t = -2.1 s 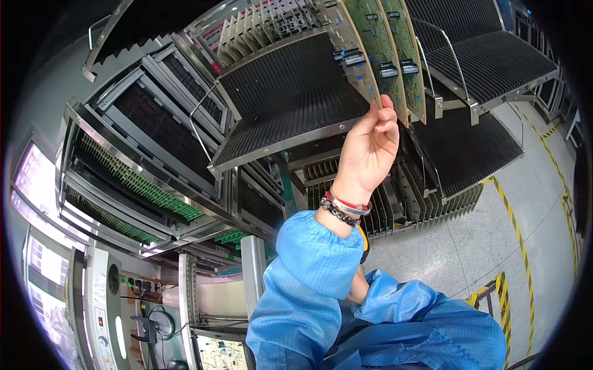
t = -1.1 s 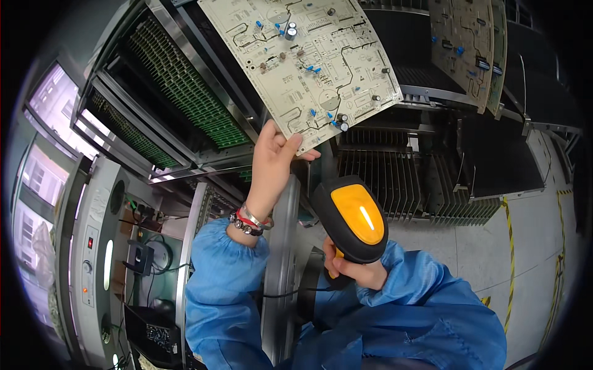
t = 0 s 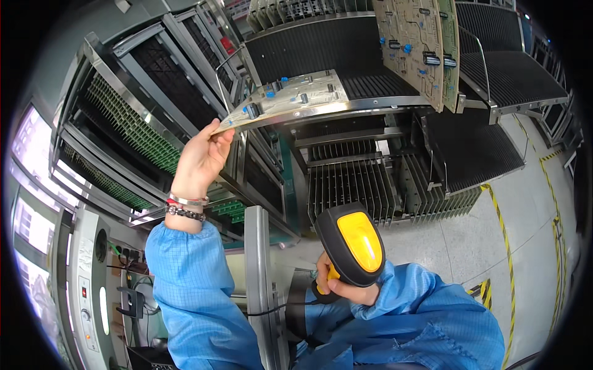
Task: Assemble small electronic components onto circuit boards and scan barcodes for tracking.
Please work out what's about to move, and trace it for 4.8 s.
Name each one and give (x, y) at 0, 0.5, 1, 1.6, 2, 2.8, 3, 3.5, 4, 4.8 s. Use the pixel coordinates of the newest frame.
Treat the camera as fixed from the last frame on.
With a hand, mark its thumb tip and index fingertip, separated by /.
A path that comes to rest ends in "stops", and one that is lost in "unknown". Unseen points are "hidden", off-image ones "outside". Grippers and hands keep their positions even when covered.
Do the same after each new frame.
beige circuit board: (285, 100) (261, 113) stops
beige circuit board: (410, 46) (410, 46) (410, 47) (422, 51) (306, 100) (316, 95) (316, 96) (342, 87) (354, 90) (346, 90)
black and yellow barcode scanner: (350, 248) (390, 251) (388, 254) (384, 255) (353, 272) (360, 264) (359, 261) (357, 265) (438, 232) (463, 187)
left hand: (210, 119)/(220, 124) (296, 171)/(320, 177) (418, 94)/(431, 99) (410, 115)/(420, 99) (280, 176)/(277, 167) (291, 168)/(287, 159) (291, 167)/(288, 159) (298, 117)/(304, 115) (297, 98)/(277, 99) (303, 294)/(308, 260)
right hand: (329, 284)/(324, 262) (358, 286)/(362, 259) (358, 278)/(362, 257) (356, 282)/(361, 261) (332, 308)/(322, 284) (336, 299)/(329, 280) (336, 297)/(329, 277) (333, 300)/(329, 278) (401, 268)/(406, 233) (416, 206)/(429, 177)

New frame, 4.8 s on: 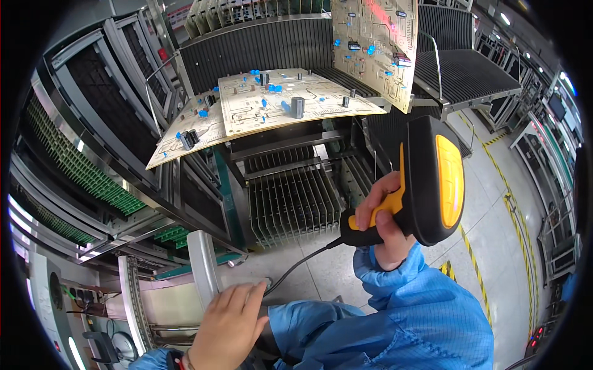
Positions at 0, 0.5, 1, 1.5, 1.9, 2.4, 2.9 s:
black and yellow barcode scanner: (424, 190) (417, 196) (432, 191) (431, 193) (419, 191) (415, 178) (417, 175)
left hand: (267, 323)/(265, 287) (258, 327)/(257, 294) (255, 327)/(250, 290) (251, 327)/(256, 297) (237, 320)/(254, 303) (241, 319)/(259, 301) unknown
right hand: (376, 217)/(385, 184) (364, 220)/(374, 191) (364, 215)/(383, 177) (371, 221)/(392, 181) (376, 212)/(390, 186) (375, 196)/(382, 175) (376, 193)/(382, 172)

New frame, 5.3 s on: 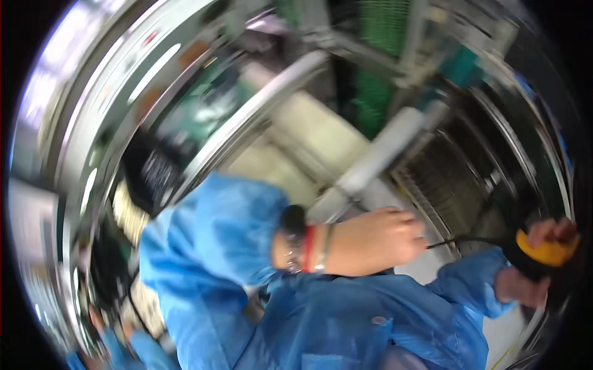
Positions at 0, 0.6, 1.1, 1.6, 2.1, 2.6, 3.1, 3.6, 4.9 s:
black and yellow barcode scanner: (547, 252) (223, 195) (224, 222) (140, 265) (133, 335) (154, 319) (122, 354) (130, 345) (111, 302)
left hand: (387, 251)/(412, 239) (284, 307)/(278, 287) (274, 289)/(257, 274) (278, 285)/(266, 272) (270, 270)/(261, 263) (277, 267)/(267, 261) (193, 295)/(176, 287) (182, 296)/(173, 278) (270, 268)/(258, 241)
right hand: (548, 252)/(557, 198) (258, 203)/(212, 178) (239, 228)/(241, 219) (156, 277)/(146, 260) (139, 335)/(138, 328) (158, 320)/(158, 312) (122, 360)/(125, 356) (134, 353)/(136, 347) (123, 311)/(106, 292)

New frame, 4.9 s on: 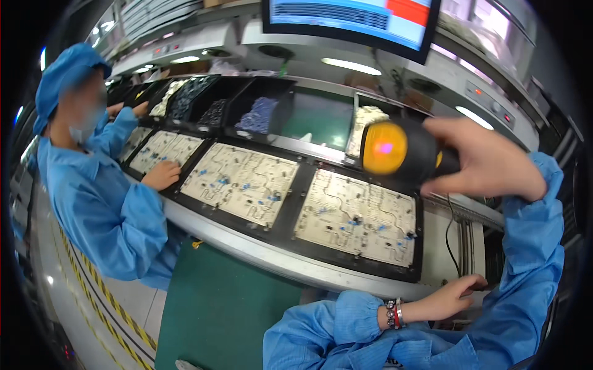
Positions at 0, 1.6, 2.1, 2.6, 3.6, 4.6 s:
black and yellow barcode scanner: (403, 153) hidden (556, 163) (532, 176) (514, 188) (504, 173)
left hand: (467, 301)/(484, 283) (459, 240)/(470, 213) (485, 141)/(479, 139) (474, 123)/(468, 116) (506, 210)/(501, 198) (489, 194)/(485, 181)

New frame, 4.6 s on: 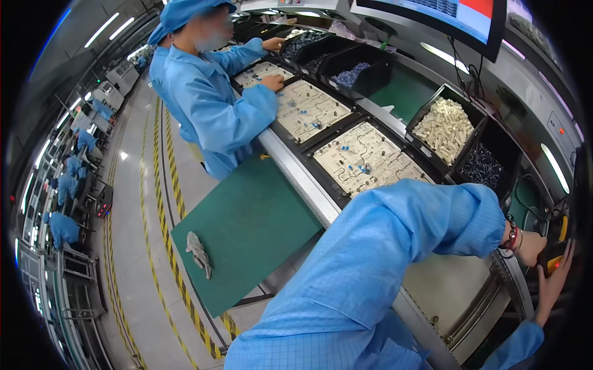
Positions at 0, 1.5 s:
black and yellow barcode scanner: (554, 252) (556, 235)
left hand: (529, 263)/(534, 248) (465, 320)/(451, 317)
right hand: (552, 263)/(569, 239) (551, 233)/(571, 216)

